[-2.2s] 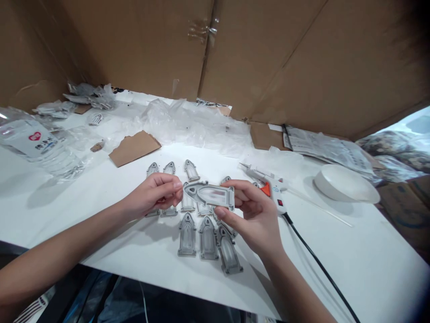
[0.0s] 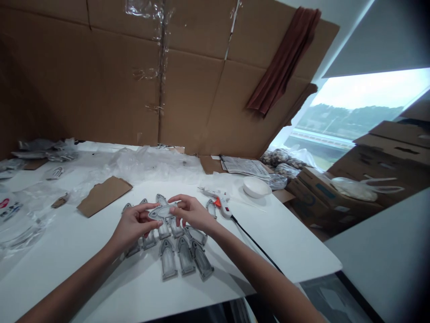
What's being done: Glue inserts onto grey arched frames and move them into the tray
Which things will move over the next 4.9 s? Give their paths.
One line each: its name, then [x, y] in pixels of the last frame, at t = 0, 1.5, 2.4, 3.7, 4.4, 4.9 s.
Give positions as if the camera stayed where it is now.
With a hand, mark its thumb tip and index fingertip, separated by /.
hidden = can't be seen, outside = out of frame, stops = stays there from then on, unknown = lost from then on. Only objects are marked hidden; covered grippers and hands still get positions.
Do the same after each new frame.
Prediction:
left hand: [164, 222]/[161, 208] [162, 217]/[159, 207] [159, 213]/[158, 204] [155, 213]/[164, 207] [149, 204]/[159, 209] [157, 217]/[160, 210]
right hand: [169, 209]/[167, 205] [197, 188]/[196, 187] [249, 187]/[253, 186] [250, 182]/[255, 185] [254, 182]/[256, 183] [256, 176]/[258, 178]

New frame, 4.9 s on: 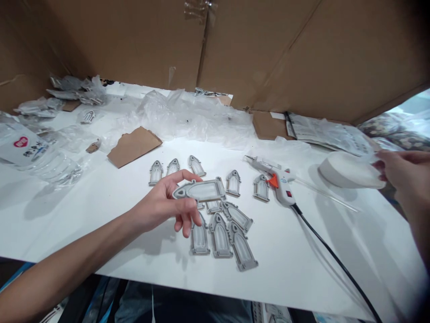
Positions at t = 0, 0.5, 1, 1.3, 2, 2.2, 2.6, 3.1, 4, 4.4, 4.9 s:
grey arched frame: [200, 190] [195, 200] [188, 201] [188, 206] [188, 210] stops
translucent arched insert: hidden [247, 183] [213, 193] [201, 199] [195, 206] stops
left hand: [197, 199]/[199, 185] [201, 219]/[193, 192] [195, 218]/[184, 197] [194, 223]/[184, 199] [194, 227]/[188, 204] [194, 228]/[188, 205] stops
right hand: [376, 155]/[372, 157] [258, 181]/[257, 175] [218, 197]/[220, 187] [209, 204]/[212, 199] [205, 211]/[205, 209] [205, 212]/[205, 210] [207, 211]/[206, 209] [209, 213]/[205, 213] [209, 214]/[205, 214] [213, 210]/[209, 211] [211, 214]/[208, 212]

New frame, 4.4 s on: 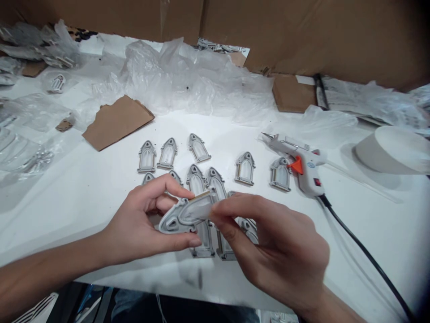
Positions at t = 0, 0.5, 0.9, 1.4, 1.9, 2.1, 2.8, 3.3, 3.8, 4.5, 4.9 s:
grey arched frame: [188, 212] [188, 212] [189, 212] [190, 207] [184, 188] [184, 185] [178, 183] [179, 184] [179, 187] [227, 99] [279, 109]
white hot glue gun with orange trigger: [303, 161] [303, 161] [303, 161] [303, 161] [303, 161] [303, 161] [308, 159] [328, 151] [348, 141] [343, 146] [340, 150]
left hand: [199, 241]/[189, 204] [199, 238]/[188, 203] [199, 240]/[190, 205] [199, 233]/[188, 199] [196, 209]/[182, 180] [196, 206]/[182, 178] [187, 206]/[182, 176] [188, 208]/[182, 176] [193, 208]/[179, 178] [244, 101]/[229, 102] [292, 104]/[282, 111]
right hand: [223, 212]/[219, 218] [219, 218]/[217, 221] [219, 219]/[213, 223] [228, 208]/[229, 205] [305, 194]/[303, 191] [299, 203]/[293, 200] [310, 170]/[318, 185] [323, 161]/[330, 178] [341, 155]/[339, 154] [345, 159]/[342, 155] [341, 167]/[338, 160]

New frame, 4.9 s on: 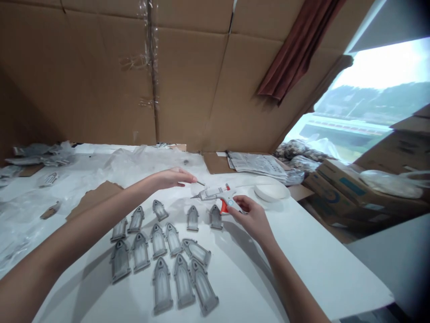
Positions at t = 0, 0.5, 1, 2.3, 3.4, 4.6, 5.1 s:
grey arched frame: [193, 180] [191, 172] [180, 168] [132, 240] [131, 246] [123, 216] [92, 218]
white hot glue gun with orange trigger: [225, 196] [228, 197] [237, 193] [191, 246] hidden [208, 225] [241, 209]
left hand: [197, 178]/[196, 180] [194, 169]/[194, 171] [187, 172]/[184, 167] [139, 242]/[132, 231] [141, 241]/[131, 235] [128, 222]/[120, 211] [96, 223]/[96, 208]
right hand: [227, 206]/[231, 201] [232, 206]/[236, 202] [235, 204]/[240, 200] [195, 247]/[186, 240] unknown

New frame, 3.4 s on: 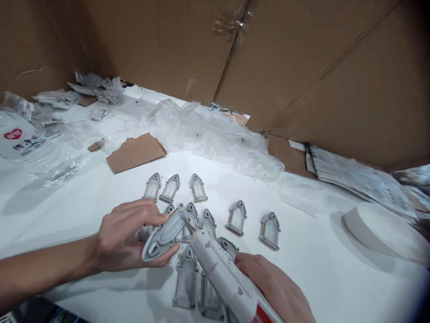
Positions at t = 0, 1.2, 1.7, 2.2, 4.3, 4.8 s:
grey arched frame: [165, 234] [161, 188] [127, 172] [114, 199] [128, 198] [128, 198]
white hot glue gun with orange trigger: hidden [290, 265] [356, 260] [331, 258] [311, 246] [311, 246]
left hand: [177, 232]/[169, 222] [166, 197]/[160, 181] [131, 181]/[134, 163] [113, 202]/[126, 189] [125, 178]/[130, 182] [122, 183]/[129, 189]

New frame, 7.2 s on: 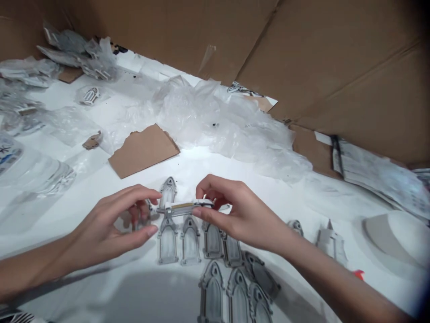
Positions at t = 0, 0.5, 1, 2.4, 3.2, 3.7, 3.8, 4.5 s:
grey arched frame: [183, 208] [189, 285] outside [196, 303] outside outside outside outside
left hand: [151, 216]/[159, 199] [124, 287]/[173, 279] unknown
right hand: [195, 206]/[200, 204] [220, 257]/[209, 274] [232, 282]/[222, 304] [220, 307]/[199, 290] [217, 318]/[201, 291] [224, 321]/[203, 305] [225, 319]/[209, 305] outside

